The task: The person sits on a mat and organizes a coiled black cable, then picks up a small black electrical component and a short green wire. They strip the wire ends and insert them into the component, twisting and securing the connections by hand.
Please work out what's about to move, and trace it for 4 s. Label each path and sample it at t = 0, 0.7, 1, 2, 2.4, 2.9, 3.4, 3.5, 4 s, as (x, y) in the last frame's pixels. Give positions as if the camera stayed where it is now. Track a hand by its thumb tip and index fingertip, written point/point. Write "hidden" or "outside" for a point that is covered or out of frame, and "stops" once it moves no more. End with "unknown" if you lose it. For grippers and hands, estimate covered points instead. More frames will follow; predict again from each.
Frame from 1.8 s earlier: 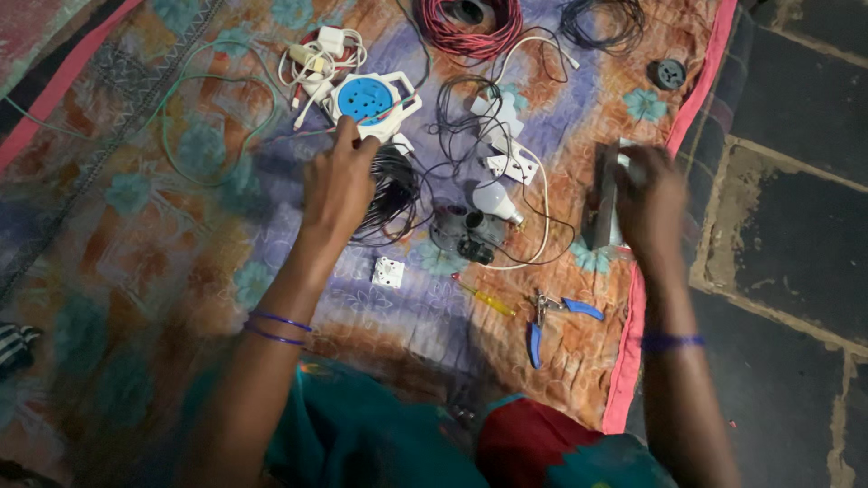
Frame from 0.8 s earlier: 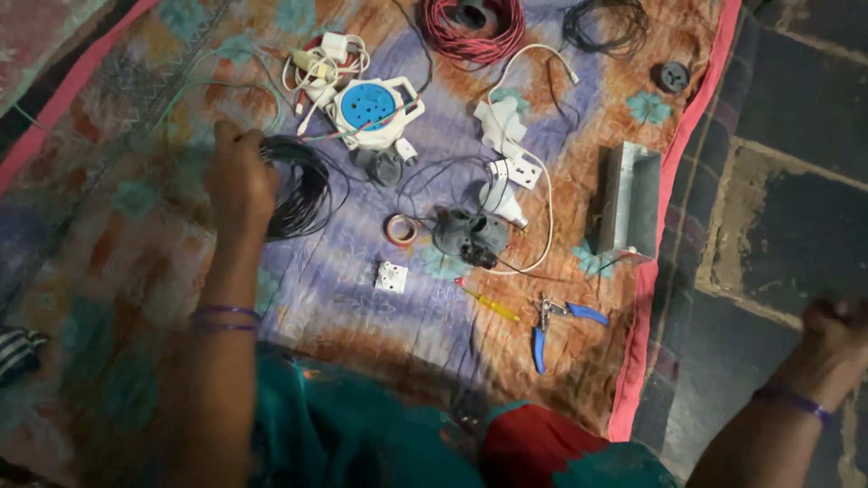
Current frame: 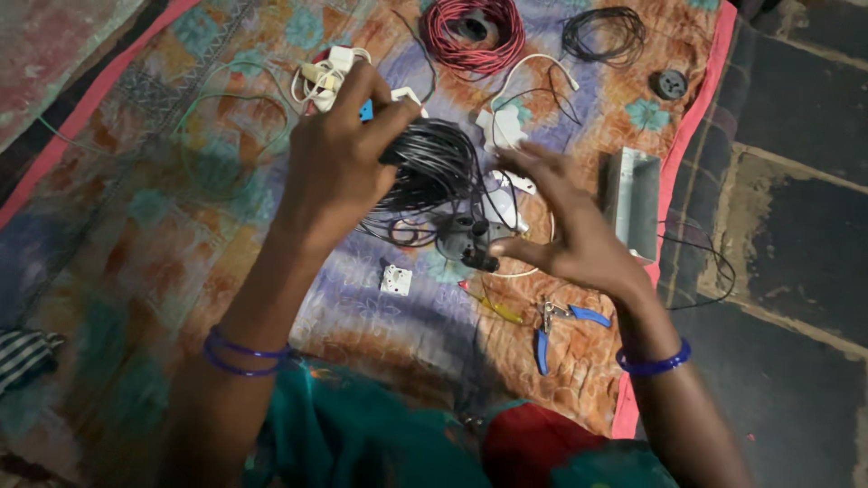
large black cable coil: (425, 174) (472, 162) (504, 163) (541, 245) (494, 184) (534, 188) (581, 194) (582, 211) (531, 212)
left hand: (387, 160)/(410, 110) (431, 139)/(412, 120) (465, 161)/(447, 157) (520, 228)/(540, 188) (448, 161)/(439, 133) (489, 182)/(480, 184) (576, 256)/(498, 132) (580, 238)/(554, 108) (483, 200)/(490, 162)
right hand: (512, 231)/(524, 164) (515, 245)/(554, 182) (518, 215)/(554, 166) (566, 275)/(575, 228) (553, 285)/(591, 180) (550, 226)/(547, 218) (615, 230)/(626, 205) (609, 250)/(620, 219) (558, 261)/(602, 192)

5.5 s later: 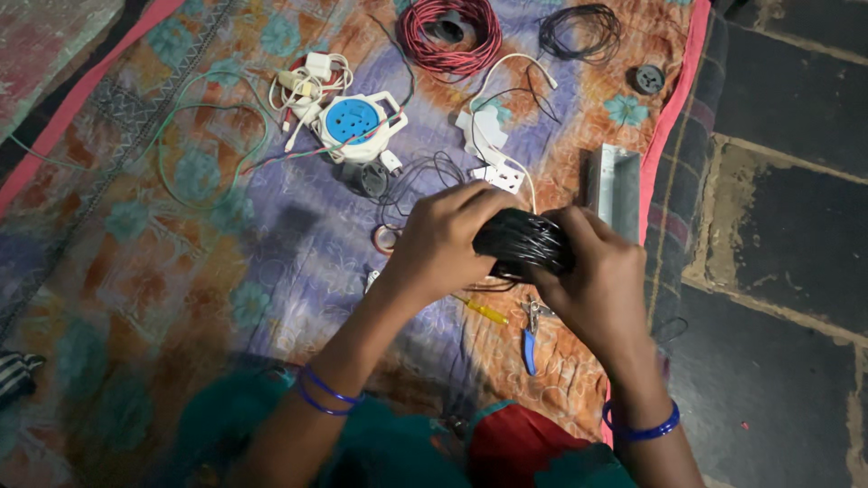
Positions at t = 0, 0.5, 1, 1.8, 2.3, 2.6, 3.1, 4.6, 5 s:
large black cable coil: (522, 244) (491, 207) (505, 204) (521, 251) (489, 208) (499, 213) (519, 190) (539, 195) (514, 242)
left hand: (504, 240)/(518, 199) (452, 190)/(441, 173) (465, 190)/(458, 190) (498, 235)/(518, 190) (450, 192)/(435, 172) (462, 194)/(445, 186) (491, 214)/(414, 152) (489, 224)/(382, 145) (492, 219)/(501, 160)
right hand: (534, 265)/(547, 220) (518, 264)/(546, 196) (530, 236)/(537, 233) (525, 267)/(549, 219) (523, 293)/(565, 184) (535, 252)/(554, 210) (559, 222)/(576, 194) (577, 220)/(580, 205) (544, 263)/(560, 227)

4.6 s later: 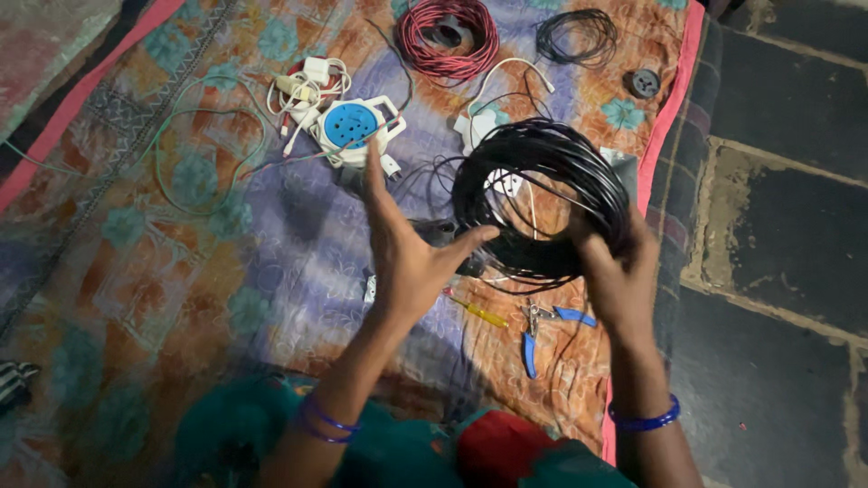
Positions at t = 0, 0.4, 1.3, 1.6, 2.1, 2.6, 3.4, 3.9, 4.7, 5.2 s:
large black cable coil: (540, 199) (516, 247) (499, 176) (495, 184) (426, 202) (440, 224) (406, 204) (411, 207) (412, 216) (398, 204)
left hand: (491, 229)/(385, 151) (494, 224)/(504, 165) (448, 163)/(436, 173) (446, 172)/(438, 176) (393, 175)/(377, 169) (392, 205)/(378, 198) (369, 197)/(352, 189) (337, 190)/(315, 178) (355, 199)/(340, 183) (346, 193)/(328, 181)
right hand: (578, 224)/(581, 209) (545, 267)/(562, 232) (512, 238)/(530, 189) (517, 237)/(530, 210) (633, 220)/(614, 219) (519, 242)/(525, 230) (446, 203)/(422, 238) (479, 228)/(463, 221) (484, 175)/(478, 183) (444, 197)/(429, 197)

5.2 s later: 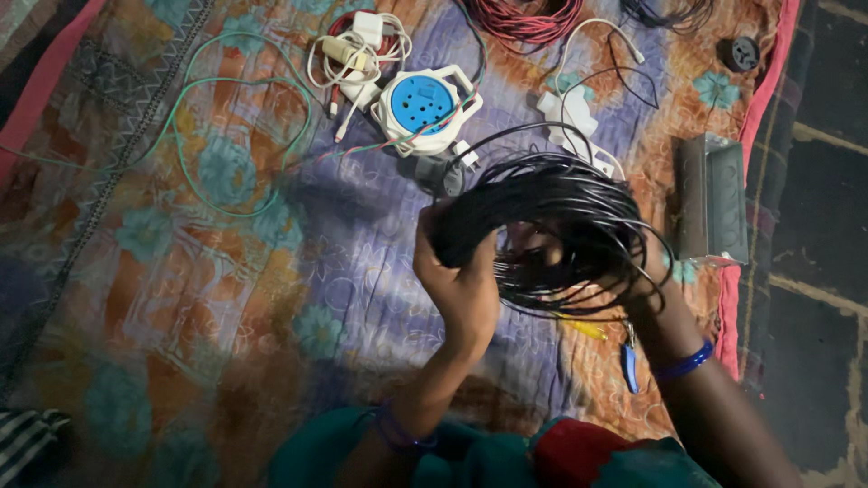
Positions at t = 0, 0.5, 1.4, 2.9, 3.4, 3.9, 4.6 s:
large black cable coil: (542, 230) (520, 212) (501, 201) (473, 186) (489, 215) (470, 182) (471, 178)
left hand: (491, 222)/(468, 208) (460, 217)/(435, 208) (452, 210)/(427, 204) (426, 183)/(422, 191) (452, 194)/(453, 215) (426, 184)/(417, 194) (441, 197)/(439, 197)
right hand: (586, 216)/(563, 214) (561, 296)/(557, 282) (526, 334)/(529, 305) (586, 248)/(585, 241) (541, 252)/(552, 221) (519, 294)/(526, 247) (481, 243)/(481, 228)

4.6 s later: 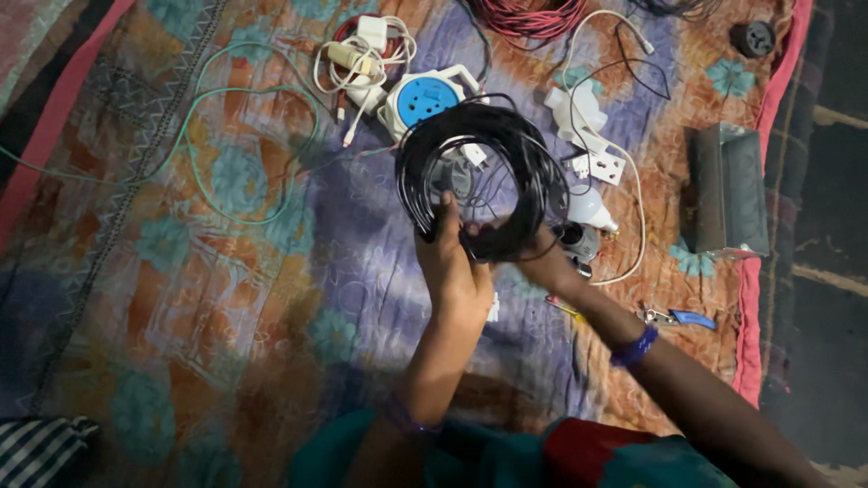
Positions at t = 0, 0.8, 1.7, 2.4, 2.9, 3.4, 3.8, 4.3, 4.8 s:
large black cable coil: (477, 179) (503, 190) (525, 209) (545, 266) (553, 270) (526, 262) (558, 110) (526, 2) outside
left hand: (448, 200)/(446, 199) (477, 206)/(456, 202) (491, 205)/(472, 207) (516, 253)/(511, 202) (535, 271)/(552, 217) (504, 243)/(510, 198) (462, 195)/(455, 154) (476, 249)/(477, 235) (479, 223)/(476, 189)
right hand: (490, 244)/(489, 228) (624, 181)/(620, 162) (518, 269)/(511, 259) (548, 178)/(540, 193) (536, 218)/(530, 223) (533, 266)/(525, 225) (572, 80)/(569, 70) outside/(553, 4) (555, 73)/(592, 48)

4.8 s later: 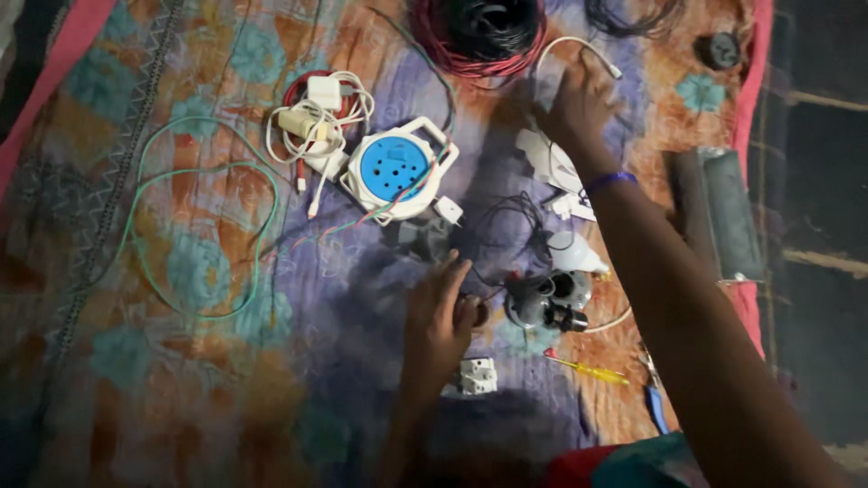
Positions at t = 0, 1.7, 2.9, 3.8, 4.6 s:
thin tangled black wire: (513, 230) (686, 175) (270, 303) (398, 277) (364, 269)
left hand: (470, 298)/(463, 263) (85, 49)/(18, 18) unknown
right hand: (533, 103)/(569, 73) (720, 172)/(711, 170) (711, 133)/(718, 137) (551, 229)/(557, 168) (556, 318)/(554, 272)

